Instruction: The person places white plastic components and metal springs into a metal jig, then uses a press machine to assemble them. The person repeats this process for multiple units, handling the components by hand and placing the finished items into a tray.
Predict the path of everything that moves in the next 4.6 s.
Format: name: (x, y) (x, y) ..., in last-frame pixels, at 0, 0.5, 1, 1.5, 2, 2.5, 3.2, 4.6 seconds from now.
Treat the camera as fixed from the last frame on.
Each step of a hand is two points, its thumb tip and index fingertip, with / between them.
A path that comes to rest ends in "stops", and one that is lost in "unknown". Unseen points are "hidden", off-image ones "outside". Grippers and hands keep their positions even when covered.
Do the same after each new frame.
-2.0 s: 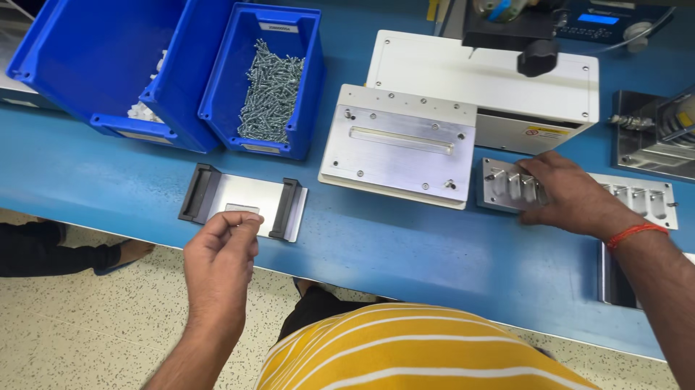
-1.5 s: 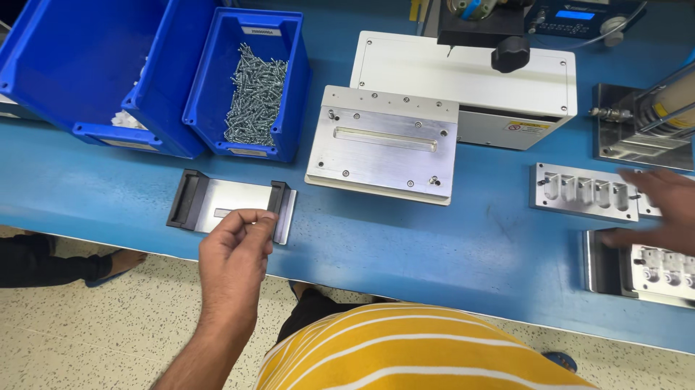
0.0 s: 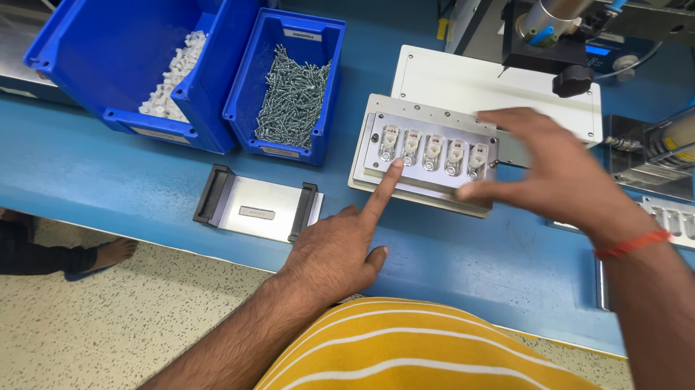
left hand: (380, 255)/(389, 165) (370, 249)/(375, 158) (304, 274)/(280, 222) (300, 143)/(295, 123) (328, 104)/(326, 89) (315, 63)/(320, 57) (301, 57)/(321, 56) (304, 70)/(311, 85)
right hand: (465, 198)/(481, 119) (570, 73)/(579, 45) outside (474, 274)/(485, 245) (447, 300)/(482, 271) (449, 298)/(492, 272) (449, 298)/(492, 273) (443, 299)/(486, 271)

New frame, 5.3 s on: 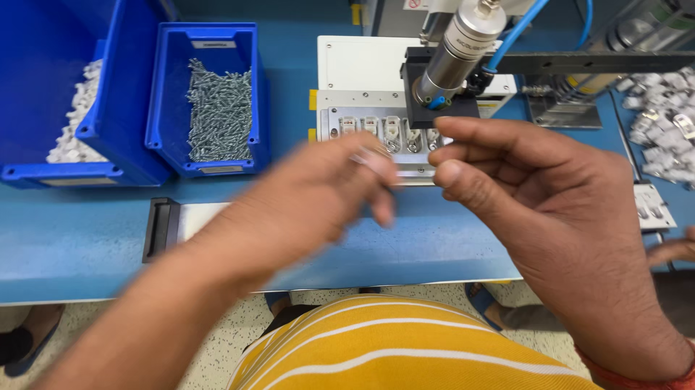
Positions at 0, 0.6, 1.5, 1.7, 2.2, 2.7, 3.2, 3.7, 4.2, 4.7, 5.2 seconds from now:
handful of metal springs: (364, 159) (396, 143) (381, 187) (406, 173) (464, 136) (361, 159) (362, 166) (436, 163) (398, 187) (369, 207) (434, 159)
left hand: (374, 159)/(388, 179) (421, 146)/(439, 147) (423, 174)/(417, 187) (454, 162)/(436, 167) (470, 150)/(460, 141) (386, 146)/(387, 164) (394, 146)/(405, 160) (481, 146)/(490, 176) (466, 130)/(460, 164) (378, 195)/(391, 182) (438, 178)/(436, 142)
right hand: (455, 186)/(447, 145) (516, 117)/(516, 101) (504, 102)/(508, 86) (491, 143)/(484, 130) (503, 136)/(495, 127) (476, 121)/(472, 105) (482, 114)/(479, 104) (526, 139)/(509, 124) (518, 118)/(518, 103) (478, 122)/(474, 106) (464, 159)/(456, 135)

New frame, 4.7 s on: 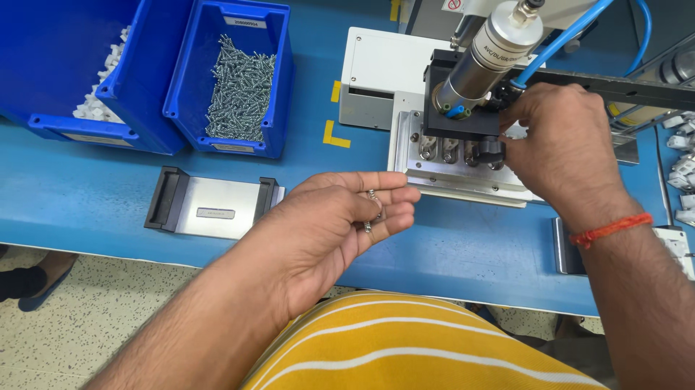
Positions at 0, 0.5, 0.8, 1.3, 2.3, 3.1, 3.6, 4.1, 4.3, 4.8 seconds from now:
metal jig loaded with white parts: (471, 148) (471, 148) (471, 148) (471, 148) (471, 148) (471, 148) (471, 148) (356, 118) (222, 174) (212, 200)
handful of metal springs: (372, 210) (446, 172) (450, 184) (375, 166) (287, 143) (259, 169) (237, 126) hidden hidden hidden
left hand: (382, 200)/(400, 188) (446, 192)/(451, 155) (459, 203)/(460, 143) (385, 175)/(395, 121) (276, 131)/(284, 136) (271, 111)/(282, 124) (213, 76)/(245, 90) (179, 110)/(188, 84) (119, 155)/(119, 140) (61, 154)/(59, 136)
right hand: (504, 140)/(503, 121) (477, 177)/(473, 150) (475, 186)/(472, 167) (402, 171)/(401, 155) (390, 131)/(396, 115) (382, 115)/(384, 102) (391, 149)/(421, 95) (383, 183)/(377, 89) (258, 223)/(258, 143) (227, 234)/(228, 175)

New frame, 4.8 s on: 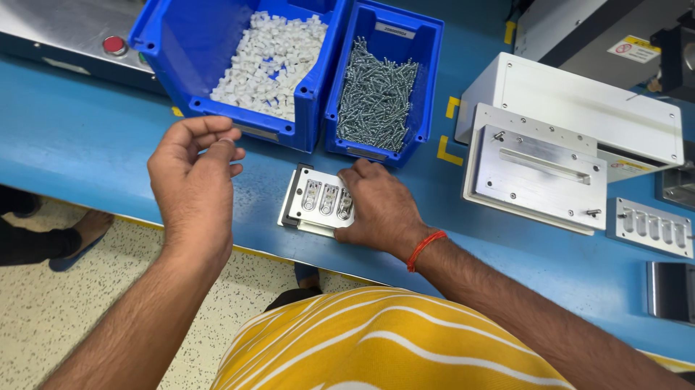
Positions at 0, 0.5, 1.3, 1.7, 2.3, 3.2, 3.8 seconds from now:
metal jig loaded with white parts: outside outside (680, 211) (604, 176) (567, 176) stops
left hand: (228, 143)/(231, 125) (333, 165)/(341, 153) (483, 230)/(471, 167) (491, 244)/(499, 158) (480, 254)/(484, 175) (284, 106)/(267, 58) (284, 58)/(292, 66)
right hand: (340, 235)/(344, 177) (638, 318)/(654, 284) (608, 252)/(617, 161) (516, 201)/(526, 127) (683, 102)/(684, 87) (574, 274)/(591, 263) (467, 296)/(469, 280)

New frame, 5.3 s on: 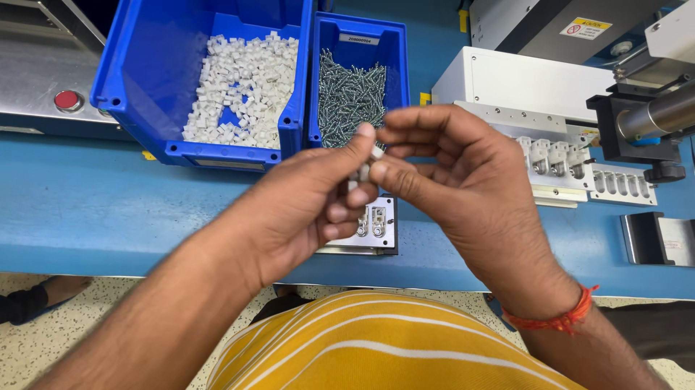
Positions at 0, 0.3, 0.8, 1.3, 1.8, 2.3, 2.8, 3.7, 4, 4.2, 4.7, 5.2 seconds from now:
handful of small white plastic parts: (362, 173) (365, 200) (305, 217) (314, 217) (310, 214) (321, 223) (308, 223) (329, 208) (323, 208) (293, 225) (300, 215) (307, 206)
left hand: (368, 123)/(374, 174) (369, 161)/(385, 199) (311, 197)/(331, 197) (320, 200)/(335, 202) (316, 199)/(328, 198) (341, 190)/(350, 199) (313, 209)/(329, 205) (323, 201)/(347, 185) (323, 191)/(344, 181) (297, 195)/(315, 198) (281, 209)/(294, 212) (297, 206)/(314, 203)
right hand: (381, 170)/(383, 130) (400, 184)/(396, 166) (393, 215)/(387, 208) (388, 211)/(389, 209) (383, 212)/(386, 209) (362, 204)/(353, 188) (372, 210)/(371, 206) (337, 212)/(326, 187) (354, 190)/(348, 173) (361, 203)/(357, 194) (350, 211)/(353, 206) (335, 203)/(333, 181)

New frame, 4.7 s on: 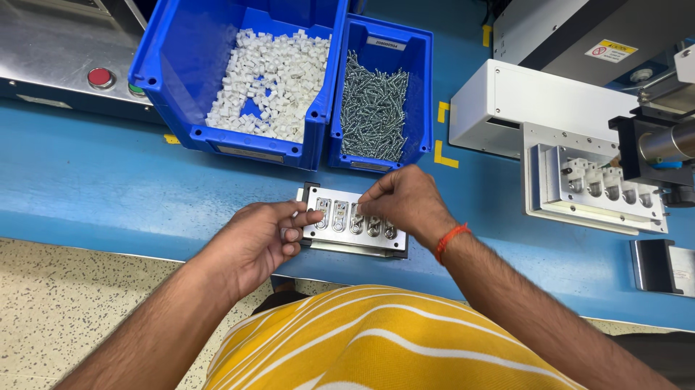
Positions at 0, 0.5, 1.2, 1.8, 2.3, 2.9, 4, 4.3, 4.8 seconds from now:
handful of small white plastic parts: (314, 211) (321, 203) (295, 205) (276, 207) (297, 200) (331, 195) hidden hidden hidden
white plastic assembly with metal tab: hidden (322, 213) (322, 213) (322, 213) (322, 213) hidden (325, 207) (315, 178) (325, 189)
white plastic assembly with metal tab: hidden (340, 215) (340, 215) (340, 215) (340, 215) (340, 215) (341, 212) (343, 202) (390, 201)
left hand: (295, 203)/(307, 208) (312, 202)/(328, 201) (298, 209)/(313, 199) (271, 191)/(293, 204) (292, 194)/(306, 195) (314, 194)/(318, 183) (326, 222)/(320, 195) (323, 189)/(317, 177) (318, 166)/(338, 174)
right hand: (363, 212)/(366, 208) (350, 202)/(350, 180) (353, 203)/(354, 200) (346, 206)/(349, 204) (348, 206)/(349, 201) (338, 195)/(337, 188) (333, 215)/(341, 199) (341, 213)/(344, 194) (406, 179)/(381, 190)

